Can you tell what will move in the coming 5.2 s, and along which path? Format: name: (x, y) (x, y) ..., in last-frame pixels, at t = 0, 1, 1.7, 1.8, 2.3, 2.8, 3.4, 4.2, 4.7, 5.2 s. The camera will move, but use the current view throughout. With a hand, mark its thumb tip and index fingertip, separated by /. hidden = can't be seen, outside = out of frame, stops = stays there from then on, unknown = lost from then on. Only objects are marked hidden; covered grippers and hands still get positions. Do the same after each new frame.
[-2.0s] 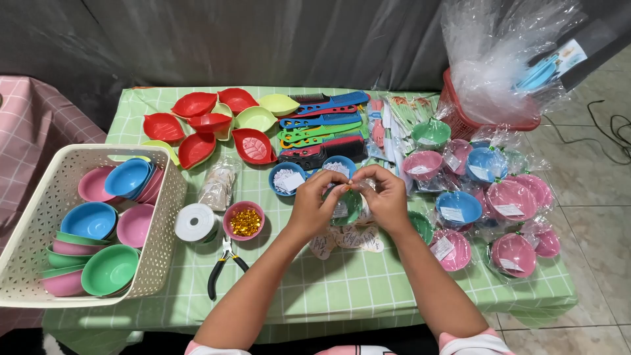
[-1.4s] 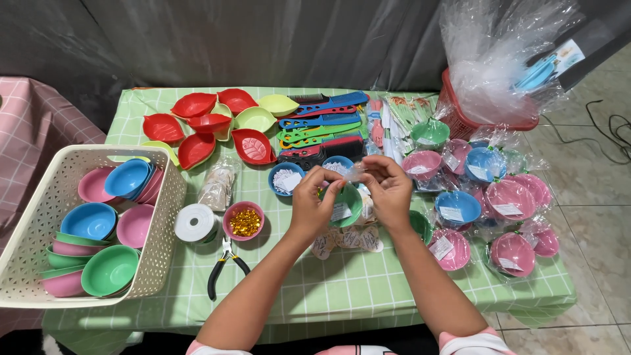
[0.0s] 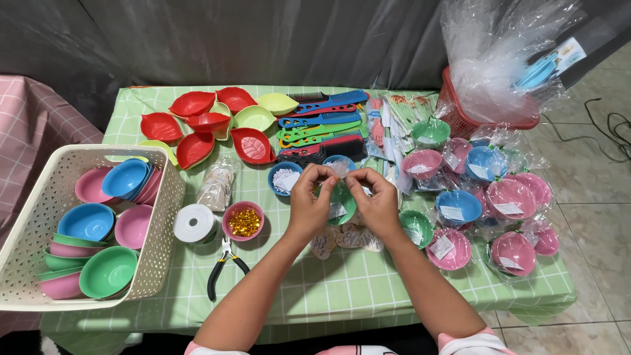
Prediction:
green bowl wrapped in clear plastic: (339, 205) (431, 204) stops
small blue plastic bowl: (124, 177) (124, 177) (124, 177) (124, 177) (124, 177) (124, 177) (124, 177) (131, 177) (119, 182) (335, 171)
clear plastic bag: hidden hidden (548, 48) (560, 38) (338, 218) (335, 224) (370, 235) (373, 220) (368, 224) (353, 243)
left hand: (333, 176)/(335, 180) (337, 189)/(331, 180) (334, 186)/(329, 176) (335, 178)/(331, 168) (336, 180)/(336, 167) (341, 185)/(335, 183) (353, 212)/(351, 204) (138, 184)/(115, 177) (92, 183)/(92, 175) (313, 167)/(315, 145)
right hand: (349, 179)/(346, 178) (496, 136)/(498, 131) (549, 47)/(539, 51) (586, 31)/(581, 33) (366, 185)/(354, 166) (354, 190)/(357, 192) (359, 184)/(360, 189) (390, 173)/(393, 182) (381, 178)/(382, 185) (353, 211)/(353, 217)

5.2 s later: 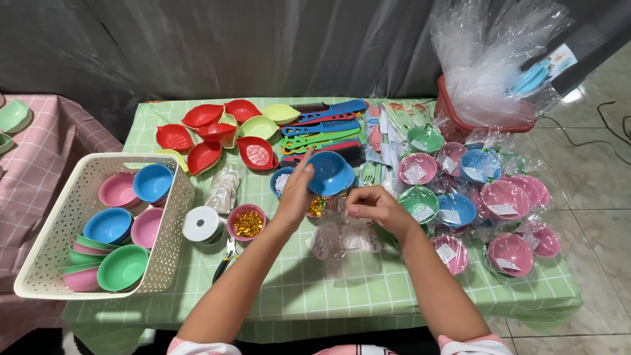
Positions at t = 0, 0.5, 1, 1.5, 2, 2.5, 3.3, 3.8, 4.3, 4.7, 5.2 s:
small blue plastic bowl: (328, 174) (338, 177) (351, 180) (346, 185) (338, 190) (335, 196) (332, 194) (348, 178) (340, 194) (353, 186) (353, 192)
clear plastic bag: (347, 242) (360, 223) (368, 229) (365, 233) (360, 237) (360, 241) (356, 238) (354, 223) (349, 226) stops
small white paper label: hidden hidden hidden hidden (325, 177) (327, 192) (338, 186) (346, 182) (341, 194) (350, 188) (349, 196)
left hand: (309, 170)/(311, 150) (332, 187)/(326, 165) (286, 178)/(287, 171) (286, 173)/(293, 168) (315, 182)/(322, 172) (319, 188)/(324, 181) (330, 192)/(331, 192) (335, 196)/(330, 172) (333, 194)/(332, 174) (336, 195)/(332, 185) (336, 197)/(334, 198)
right hand: (346, 211)/(346, 216) (352, 186)/(351, 182) (357, 179)/(356, 179) (352, 183)/(349, 184) (344, 190)/(342, 191) (340, 195)/(338, 195) (338, 196)/(337, 196) (353, 179)/(351, 171) (345, 187)/(344, 175) (362, 175)/(358, 161) (359, 179)/(353, 168)

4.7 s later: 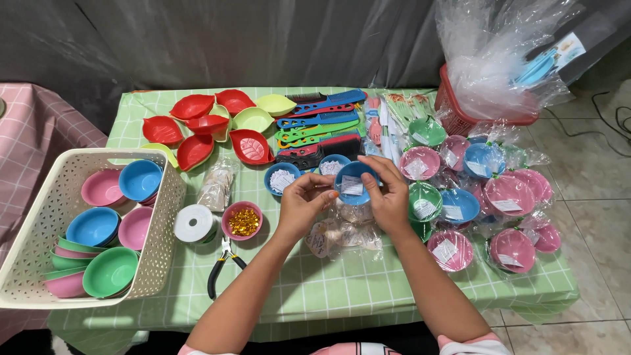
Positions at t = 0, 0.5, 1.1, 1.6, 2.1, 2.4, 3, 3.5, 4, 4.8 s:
small blue plastic bowl: (356, 183) (356, 191) (345, 185) (349, 197) (347, 209) (340, 211) (327, 228) (332, 205) (334, 203) (330, 207)
clear plastic bag: (348, 225) (351, 229) (343, 219) (345, 224) (345, 224) (339, 226) (329, 224) (339, 203) (341, 197) (330, 199)
small white paper label: (352, 185) (352, 194) (345, 187) (349, 197) (348, 211) (339, 215) (323, 230) hidden hidden (329, 212)
left hand: (337, 192)/(332, 181) (337, 194)/(334, 195) (334, 183)/(338, 172) (338, 189)/(339, 176) (337, 188)/(327, 193) (335, 185)/(326, 190) (329, 185)/(320, 187) (357, 217)/(331, 170) (349, 212)/(332, 173) (333, 185)/(334, 181)
right hand: (365, 172)/(361, 157) (362, 176)/(356, 165) (370, 178)/(352, 160) (358, 176)/(347, 176) (353, 186)/(352, 185) (360, 190)/(351, 183) (336, 207)/(337, 194) (349, 187)/(353, 189) (355, 182)/(354, 182) (343, 191)/(337, 164)

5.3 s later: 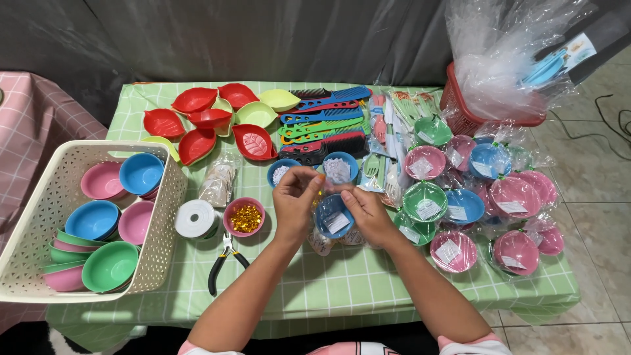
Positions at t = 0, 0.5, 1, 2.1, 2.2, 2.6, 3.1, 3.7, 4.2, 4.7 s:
small white paper label: (336, 223) (337, 216) (348, 234) hidden hidden hidden hidden (342, 228) (344, 225) (345, 222)
left hand: (327, 173)/(322, 172) (342, 186)/(340, 183) (338, 185)/(336, 181) (340, 188)/(341, 184) (346, 190)/(345, 184) (335, 180)/(336, 179) (339, 189)/(341, 186) (309, 170)/(315, 177) (339, 191)/(341, 189) (339, 192)/(340, 186)
right hand: (342, 191)/(325, 189) (349, 186)/(332, 183) (340, 200)/(337, 207) (358, 185)/(345, 188) (352, 188)/(346, 194) (344, 194)/(344, 205) (346, 192)/(348, 204) (337, 195)/(346, 210) (345, 191)/(352, 205) (340, 196)/(342, 202)

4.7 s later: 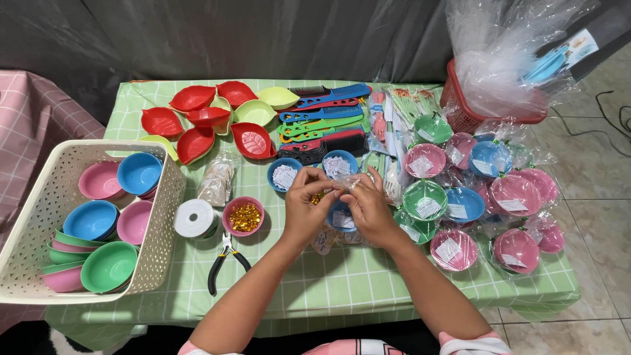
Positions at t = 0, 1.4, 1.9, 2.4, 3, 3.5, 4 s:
clear plastic bag: (341, 205) (353, 214) (349, 219) (347, 205) (345, 205) (346, 203) (345, 217)
small white paper label: (344, 221) (357, 228) (349, 231) (352, 219) (341, 218) (345, 218) (338, 230)
left hand: (338, 191)/(340, 185) (345, 193)/(358, 195) (350, 201)/(355, 191) (343, 191)/(347, 183) (346, 194)/(348, 183) (344, 190)/(345, 179) (351, 202)/(355, 196)
right hand: (339, 195)/(341, 200) (351, 186)/(337, 170) (347, 191)/(332, 176) (342, 194)/(350, 183) (349, 188)/(353, 186) (350, 188)/(354, 180) (350, 205)/(347, 188)

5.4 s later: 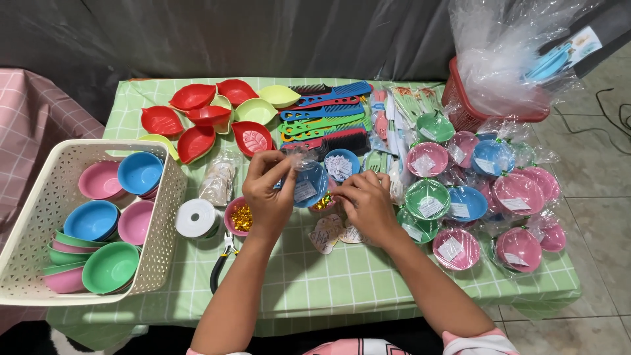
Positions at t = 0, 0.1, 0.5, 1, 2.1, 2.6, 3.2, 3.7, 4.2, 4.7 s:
small blue plastic bowl: (308, 184) (307, 184) (300, 179) (301, 180) (341, 188) (344, 192) (341, 212) (329, 221) (333, 207) (342, 200)
clear plastic bag: (308, 178) (307, 178) (299, 173) (300, 174) (342, 182) (344, 186) (342, 205) (332, 219) (335, 203) (343, 194)
small white paper label: (305, 190) (304, 191) (297, 186) (299, 187) (335, 196) (339, 198) (335, 216) (321, 224) (324, 208) hidden
left hand: (294, 162)/(297, 154) (295, 162)/(298, 156) (285, 158)/(288, 151) (288, 156)/(293, 150) (346, 165)/(346, 155) (345, 168)/(344, 157) (353, 188)/(346, 182) (351, 206)/(339, 181) (341, 182)/(343, 180) (339, 179)/(345, 180)
right hand: (338, 195)/(335, 194) (340, 198)/(334, 196) (332, 178)/(329, 172) (327, 174)/(324, 170) (361, 168)/(361, 166) (358, 169)/(355, 167) (359, 182)/(359, 180) (345, 212)/(343, 198) (349, 196)/(352, 187) (348, 174)/(350, 167)

